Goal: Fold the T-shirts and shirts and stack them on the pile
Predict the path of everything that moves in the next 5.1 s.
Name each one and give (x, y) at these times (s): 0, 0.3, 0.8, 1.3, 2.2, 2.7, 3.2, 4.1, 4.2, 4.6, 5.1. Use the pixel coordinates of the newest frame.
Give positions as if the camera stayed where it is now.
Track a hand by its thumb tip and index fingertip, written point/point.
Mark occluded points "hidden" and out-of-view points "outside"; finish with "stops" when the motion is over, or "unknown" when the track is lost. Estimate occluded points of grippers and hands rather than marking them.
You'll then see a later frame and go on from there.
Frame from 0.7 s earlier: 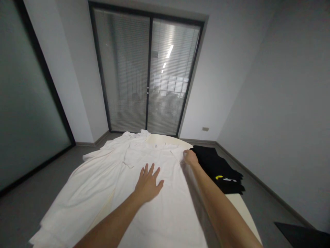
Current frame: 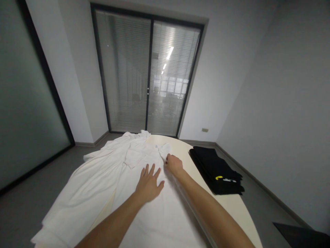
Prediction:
white T-shirt: (154, 191) (154, 191) (154, 192) (159, 197) (160, 199) (156, 196) (152, 187) (161, 189) (160, 191) (161, 195) (161, 194)
right hand: (168, 162)/(167, 158) (162, 163)/(165, 160) (167, 176)/(172, 178) (180, 204)/(187, 195) outside (172, 169)/(172, 174) (160, 158)/(160, 153) (171, 154)/(172, 153) (171, 157)/(172, 156) (168, 163)/(171, 156) (167, 164)/(172, 156)

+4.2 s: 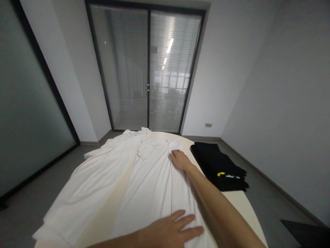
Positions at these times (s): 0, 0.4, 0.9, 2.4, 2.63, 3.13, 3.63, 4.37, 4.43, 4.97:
white T-shirt: (157, 189) (158, 191) (159, 190) (155, 183) (155, 182) (159, 180) (163, 179) (168, 177) (168, 177) (167, 173)
left hand: outside/(205, 244) (189, 240)/(196, 235) (141, 158)/(142, 156) (139, 156)/(141, 153) (143, 156)/(144, 151) (150, 159)/(148, 154) (158, 165)/(158, 163) (164, 174)/(166, 171) (165, 174)/(166, 172) (159, 171)/(163, 161)
right hand: (170, 154)/(172, 152) (168, 160)/(171, 153) (167, 161)/(172, 153) (149, 153)/(147, 152) (148, 145)/(148, 145) (149, 147)/(150, 148) (158, 144)/(156, 141) (164, 146)/(165, 139) (163, 145)/(163, 140) (158, 141)/(155, 141)

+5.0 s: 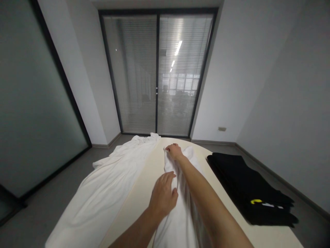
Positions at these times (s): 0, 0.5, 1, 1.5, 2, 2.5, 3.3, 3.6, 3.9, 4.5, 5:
white T-shirt: (181, 192) (182, 191) (185, 206) (185, 207) (177, 189) (182, 196) (184, 201) (184, 202) (186, 204) (191, 203) (190, 201)
left hand: (173, 190)/(176, 177) (181, 195)/(180, 180) (175, 190)/(174, 190) (175, 203)/(173, 188) (171, 188)/(169, 179) (150, 219)/(152, 212) (157, 224)/(148, 210) (159, 226)/(153, 211) (171, 244)/(167, 224) outside/(185, 244) outside
right hand: (169, 150)/(166, 150) (175, 148)/(177, 143) (181, 165)/(181, 164) (175, 180)/(180, 169) (173, 165)/(177, 157) (164, 237)/(167, 228) outside outside outside (201, 236)/(186, 216) (188, 224)/(180, 213)

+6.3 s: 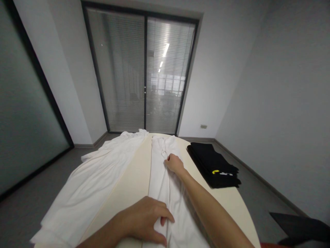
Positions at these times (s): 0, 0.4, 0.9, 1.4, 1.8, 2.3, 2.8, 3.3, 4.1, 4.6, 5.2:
left hand: outside/(175, 226) (165, 247)/(173, 239) (170, 236)/(188, 229) outside outside (168, 237)/(172, 238) outside/(185, 239) outside (171, 247)/(182, 207) (167, 245)/(175, 200) (159, 215)/(164, 197)
right hand: (167, 160)/(168, 160) (173, 182)/(167, 182) (183, 186)/(180, 190) (179, 193)/(171, 193) (178, 192)/(172, 193) (168, 182)/(169, 183) (171, 182)/(169, 177) (170, 172)/(167, 168) (168, 155)/(168, 152) (168, 171)/(165, 162) (165, 175)/(166, 165)

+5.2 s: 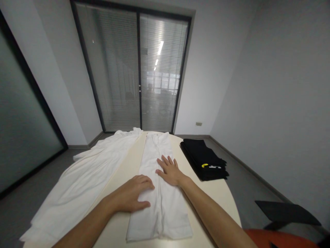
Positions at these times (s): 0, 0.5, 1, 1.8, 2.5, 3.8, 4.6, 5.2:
white T-shirt: (158, 174) (158, 173) (158, 171) (153, 187) (153, 181) (155, 203) (154, 196) (154, 196)
left hand: (149, 206)/(155, 190) (143, 236)/(146, 223) (145, 217)/(149, 202) (138, 219)/(136, 222) (140, 185)/(138, 185) (143, 190)/(143, 190) (141, 168)/(143, 164) (142, 171)/(144, 162)
right hand: (157, 170)/(158, 160) (164, 246)/(154, 227) (164, 201)/(159, 197) (166, 212)/(167, 216) (152, 174)/(155, 177) (154, 182)/(159, 189) (158, 156)/(157, 157) (172, 165)/(174, 165)

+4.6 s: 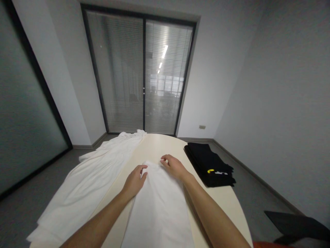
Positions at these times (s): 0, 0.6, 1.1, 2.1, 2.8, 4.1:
white T-shirt: (159, 202) (159, 201) (158, 201) (159, 197) (160, 196) (159, 187)
right hand: (163, 160)/(162, 160) (176, 170)/(178, 170) (177, 165)/(176, 159) (167, 172)/(169, 163) (176, 165)/(177, 166) (182, 174)/(178, 169)

